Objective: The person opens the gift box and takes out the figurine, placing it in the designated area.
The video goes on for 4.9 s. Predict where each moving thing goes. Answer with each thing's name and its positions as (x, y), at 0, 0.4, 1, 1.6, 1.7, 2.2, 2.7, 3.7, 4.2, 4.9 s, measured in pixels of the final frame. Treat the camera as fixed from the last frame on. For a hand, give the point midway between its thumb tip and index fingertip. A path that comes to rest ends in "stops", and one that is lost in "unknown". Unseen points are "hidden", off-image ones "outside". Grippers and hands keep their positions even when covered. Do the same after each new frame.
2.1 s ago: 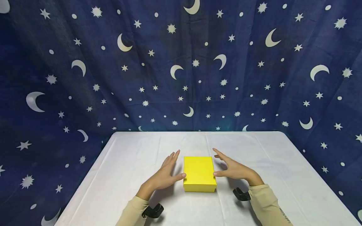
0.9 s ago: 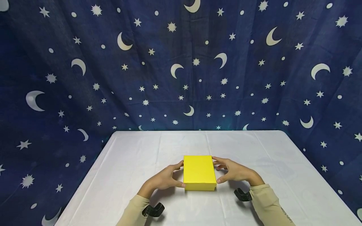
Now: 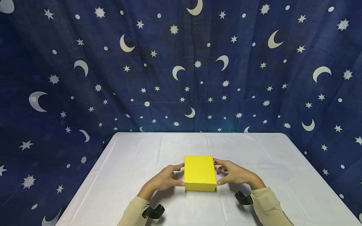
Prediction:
yellow square box lid with white inside: (200, 170) (200, 169) (200, 167) (200, 165) (200, 165) (200, 163) (198, 160) (197, 157) (198, 158) (199, 154)
left hand: (187, 174) (187, 174) (187, 171) (187, 169) (187, 168) (186, 165) (184, 162) (183, 158) stops
right hand: (216, 171) (216, 170) (216, 168) (216, 165) (216, 165) (215, 164) (215, 161) (214, 159) stops

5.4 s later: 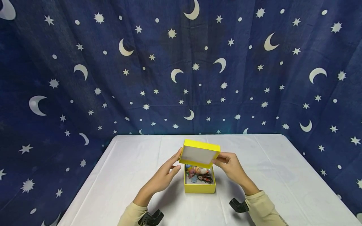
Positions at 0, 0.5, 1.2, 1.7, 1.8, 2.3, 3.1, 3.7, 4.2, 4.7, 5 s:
yellow square box lid with white inside: (199, 154) (200, 156) (197, 155) (192, 154) (190, 153) (181, 156) (164, 164) (152, 168) (143, 171) (140, 175) (139, 176)
left hand: (183, 157) (184, 160) (182, 158) (177, 156) (175, 156) (166, 158) (150, 166) (137, 169) (128, 172) (125, 177) (125, 178)
right hand: (211, 158) (214, 157) (213, 150) (211, 151) (209, 151) (197, 155) (180, 163) (167, 168) (156, 171) (153, 175) (153, 177)

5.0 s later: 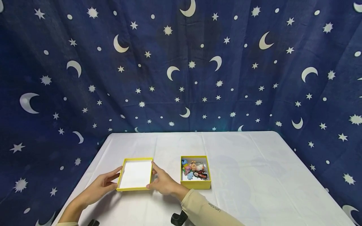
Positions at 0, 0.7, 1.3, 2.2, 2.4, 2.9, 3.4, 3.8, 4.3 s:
left hand: (121, 176) (123, 181) (124, 183) (121, 174) (122, 170) (133, 165) (143, 162) (153, 159) (165, 158)
right hand: (149, 174) (150, 179) (150, 181) (147, 178) (147, 177) (154, 173) (164, 170) (171, 167) (185, 162)

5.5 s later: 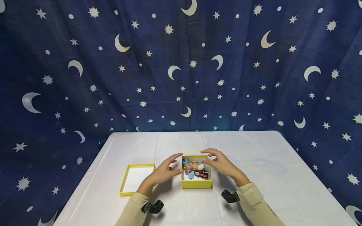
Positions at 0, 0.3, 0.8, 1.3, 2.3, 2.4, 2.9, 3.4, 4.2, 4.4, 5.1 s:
black-haired figurine in dark and red outfit: (201, 175) (201, 175) (201, 175) (201, 175) (201, 175) (201, 175) (201, 174) (202, 175) (204, 157) (206, 154) (211, 150)
right hand: (202, 157) (205, 160) (205, 165) (204, 169) (202, 174) (202, 175) (203, 175) (204, 176) (206, 158) (208, 154) (211, 147)

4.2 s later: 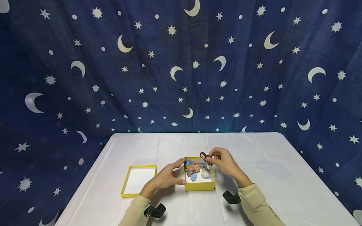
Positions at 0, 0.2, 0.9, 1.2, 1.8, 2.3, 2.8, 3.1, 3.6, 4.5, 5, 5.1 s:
black-haired figurine in dark and red outfit: (206, 158) (208, 156) (213, 152) (215, 151) (217, 150) (220, 152) (220, 154) (220, 157) (219, 160) stops
right hand: (209, 159) (211, 156) (214, 148) (216, 148) (218, 148) (220, 151) (221, 154) (221, 156) (220, 158) stops

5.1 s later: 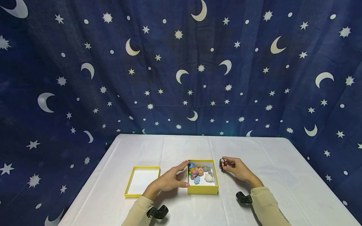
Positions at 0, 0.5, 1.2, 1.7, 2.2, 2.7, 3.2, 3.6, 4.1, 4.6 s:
right hand: (225, 164) (225, 164) (226, 160) (226, 158) (222, 157) (215, 159) (208, 163) (202, 165) (196, 170) (196, 171)

